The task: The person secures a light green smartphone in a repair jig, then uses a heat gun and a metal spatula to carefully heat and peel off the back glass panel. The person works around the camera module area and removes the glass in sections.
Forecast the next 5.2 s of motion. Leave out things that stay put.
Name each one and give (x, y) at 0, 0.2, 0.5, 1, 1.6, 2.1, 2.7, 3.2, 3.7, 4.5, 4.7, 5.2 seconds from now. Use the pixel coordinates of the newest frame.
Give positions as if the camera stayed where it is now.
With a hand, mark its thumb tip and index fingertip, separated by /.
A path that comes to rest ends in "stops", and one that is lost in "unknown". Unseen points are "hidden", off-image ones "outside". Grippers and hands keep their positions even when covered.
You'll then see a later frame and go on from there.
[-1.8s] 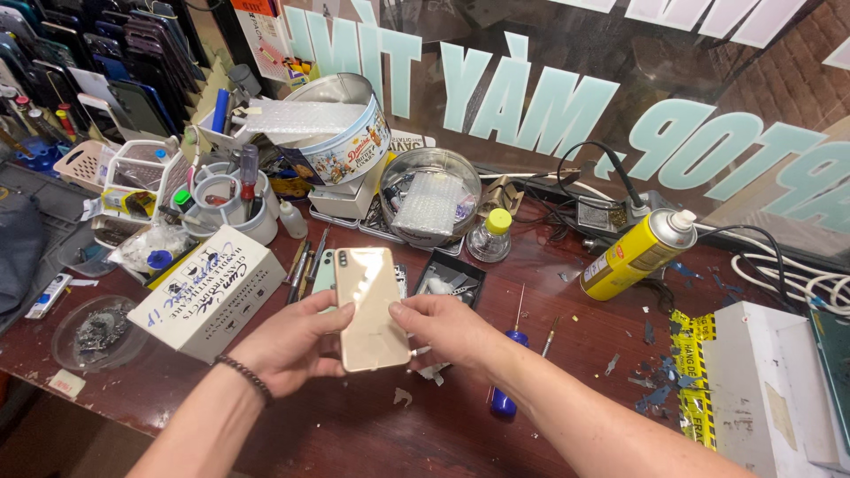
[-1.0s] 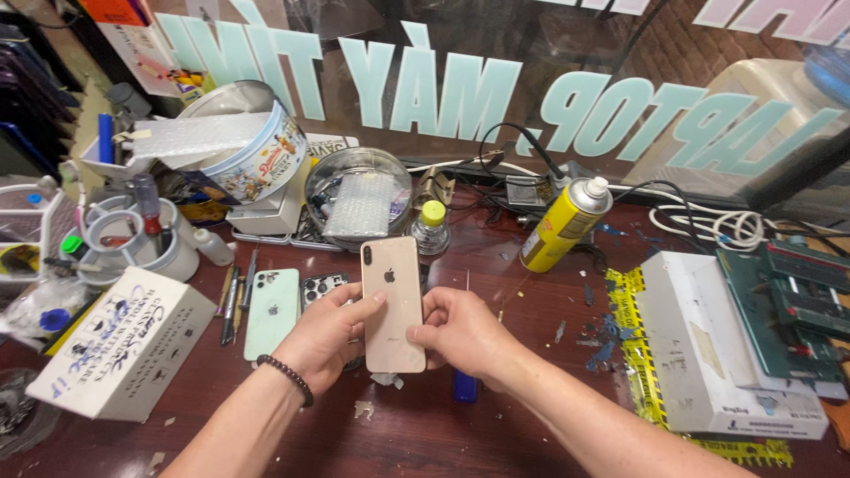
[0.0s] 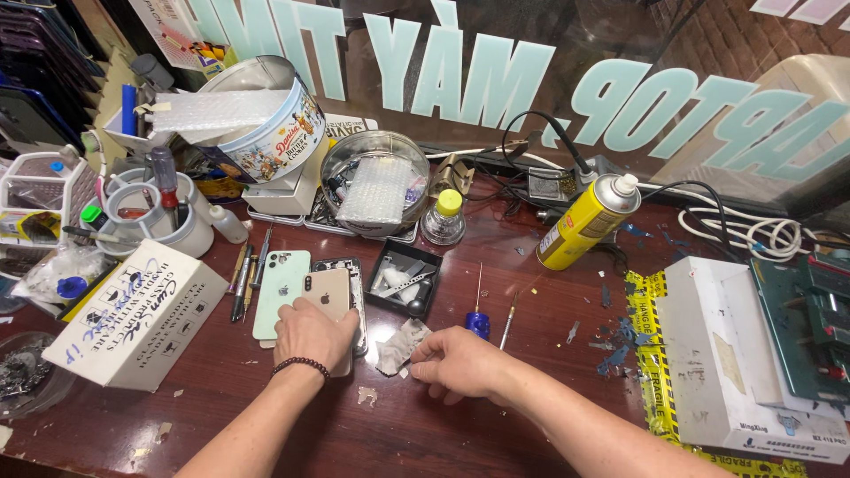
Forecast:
light green smartphone: (280, 293) (280, 293) (284, 285) (259, 258) (400, 221) (829, 304) outside outside outside outside outside outside
left hand: (356, 315)/(302, 310) (361, 325)/(310, 305) (303, 311)/(268, 291) (271, 264)/(269, 255) (344, 205)/(414, 212) (615, 228)/(601, 220) (696, 241)/(689, 252) (669, 237)/(656, 230) (640, 243)/(628, 227) (708, 240)/(683, 248) (721, 249)/(719, 230) (715, 250)/(711, 233)
right hand: (413, 370)/(412, 368) (415, 371)/(413, 369) (418, 362)/(415, 359) (426, 329)/(422, 329) (471, 237)/(457, 246) (671, 262)/(645, 262) (806, 274)/(767, 265) (800, 283)/(784, 279) (761, 314)/(746, 307) (786, 247)/(795, 222) (768, 253)/(780, 221) (753, 260)/(782, 231)

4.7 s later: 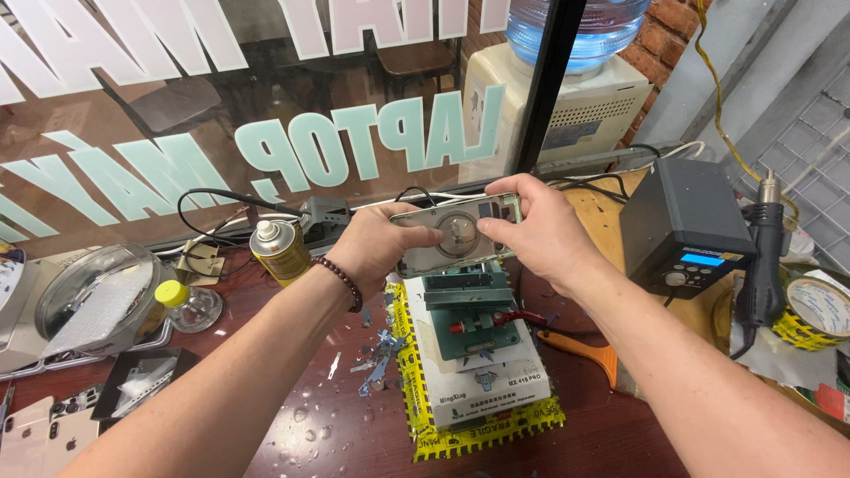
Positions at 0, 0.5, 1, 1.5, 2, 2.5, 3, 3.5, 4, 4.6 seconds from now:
light green smartphone: (458, 234) (457, 236) (462, 231) (464, 258) (460, 263) (469, 265) (475, 274) stops
left hand: (440, 238)/(442, 221) (444, 239)/(442, 225) (444, 233)/(446, 218) (432, 264)/(409, 236) (415, 267)/(405, 242) (421, 266)/(419, 249) (424, 277)/(420, 258) stops
right hand: (479, 226)/(486, 194) (474, 235)/(491, 202) (486, 240)/(491, 215) (522, 274)/(504, 240) (530, 275)/(512, 244) (464, 207)/(463, 216) (455, 224)/(460, 239) (445, 225)/(449, 244) (451, 227)/(463, 241) (445, 224)/(448, 239)

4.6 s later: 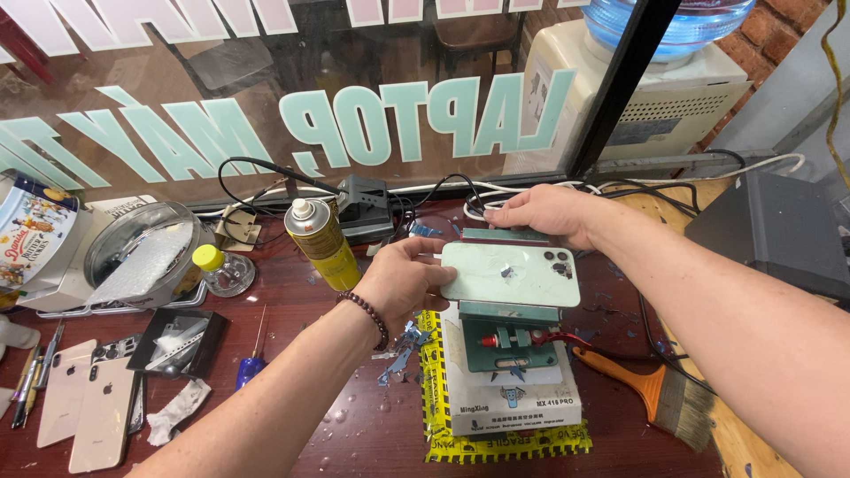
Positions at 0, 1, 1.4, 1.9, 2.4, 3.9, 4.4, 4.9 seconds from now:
right hand: (486, 216)/(486, 231) (485, 216)/(484, 230) (487, 214)/(485, 229) (490, 216)/(479, 231) (487, 211)/(492, 235) (491, 224)/(503, 237) stops

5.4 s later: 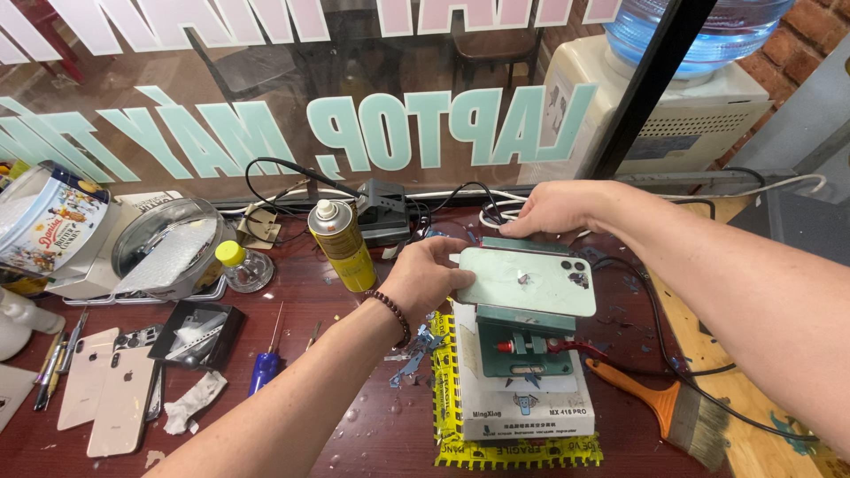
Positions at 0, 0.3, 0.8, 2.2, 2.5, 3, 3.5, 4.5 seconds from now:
left hand: (472, 278)/(469, 250) (474, 278)/(469, 248) (474, 276)/(470, 248) (483, 280)/(479, 252) (483, 281)/(478, 252) (480, 279)/(475, 250) (474, 279)/(470, 249) (369, 315)/(359, 330)
right hand: (500, 232)/(524, 245) (499, 231)/(530, 244) (512, 229)/(512, 246) (531, 225)/(515, 236) (518, 232)/(527, 245) (520, 232)/(516, 239) (518, 235)/(523, 236) (557, 227)/(560, 239)

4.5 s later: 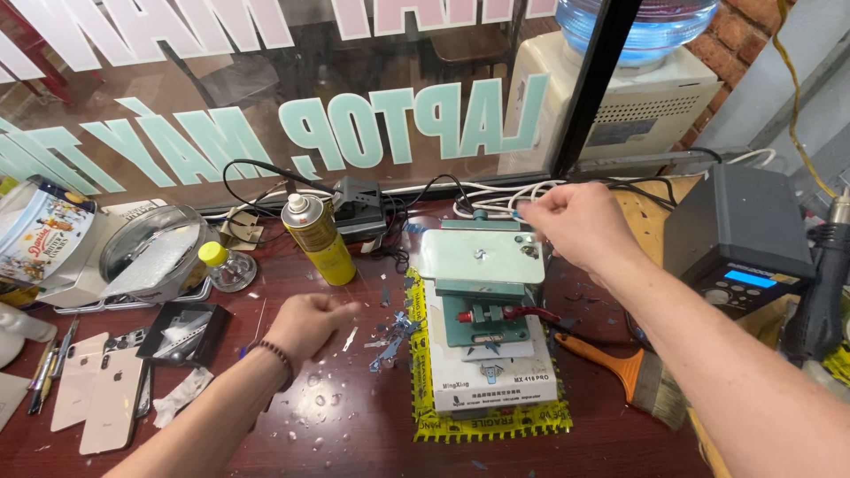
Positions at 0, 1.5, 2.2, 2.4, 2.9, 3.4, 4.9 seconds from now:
orange-handled paintbrush: (624, 369) (624, 369) (580, 351) (625, 369) (506, 234) (314, 339) (352, 312)
thin metal blade tool: hidden (632, 267) (568, 328) (601, 303) (568, 113) (379, 178) (382, 393)
yellow spray can: (317, 240) (317, 240) (317, 240) (317, 240) (317, 240) (338, 236) (231, 260)
blue-handled screwdriver: (247, 351) (247, 351) (247, 351) (247, 351) (247, 351) (277, 349) (190, 397)
left hand: (355, 310)/(348, 326) (491, 256)/(494, 259) (429, 283)/(431, 285) (442, 294)/(444, 300) (417, 266)/(431, 278) (320, 371)/(305, 366) (350, 305)/(365, 309)
right hand: (529, 213)/(534, 225) (620, 304)/(621, 297) (584, 365)/(596, 351) (596, 336)/(624, 342) (526, 169)/(533, 188) (349, 232)/(382, 194) (382, 324)/(372, 316)

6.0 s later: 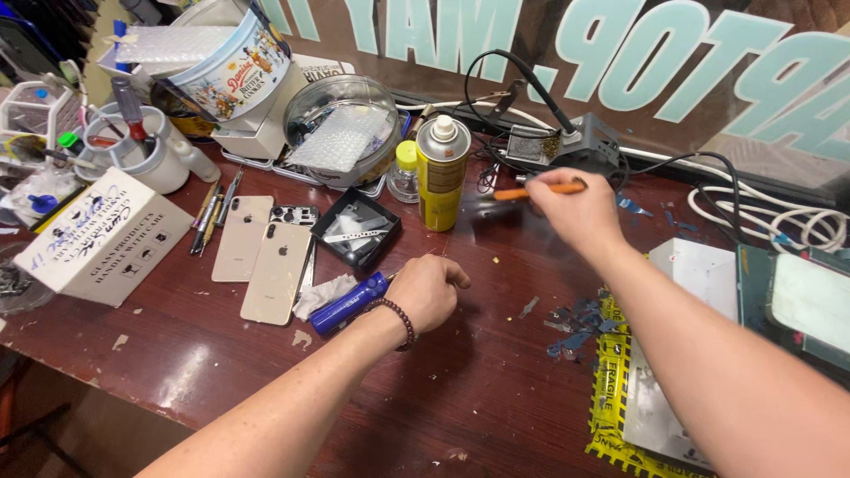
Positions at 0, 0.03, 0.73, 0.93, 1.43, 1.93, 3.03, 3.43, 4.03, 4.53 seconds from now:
orange-handled paintbrush: (521, 194) (514, 185) (589, 274) (584, 287) (676, 260) (631, 160) (835, 329) (849, 371) (762, 366) (740, 305)
thin metal blade tool: hidden hidden (446, 325) (450, 336) (497, 295) (520, 296) (648, 213) (684, 206) (743, 195) (795, 186)
left hand: (447, 287)/(465, 285) (448, 288)/(467, 286) (472, 293)/(498, 295) (482, 298)/(503, 298) (550, 252)/(562, 252) (580, 239)/(583, 237) (733, 233)/(726, 239) (708, 276)/(696, 271) (811, 218)/(798, 219) outside
right hand: (536, 192)/(535, 194) (526, 178)/(524, 181) (591, 274)/(597, 269) (579, 285)/(585, 292) (716, 255)/(703, 261) (634, 162)/(631, 151) outside outside (739, 404)/(754, 384) (737, 317)/(740, 308)

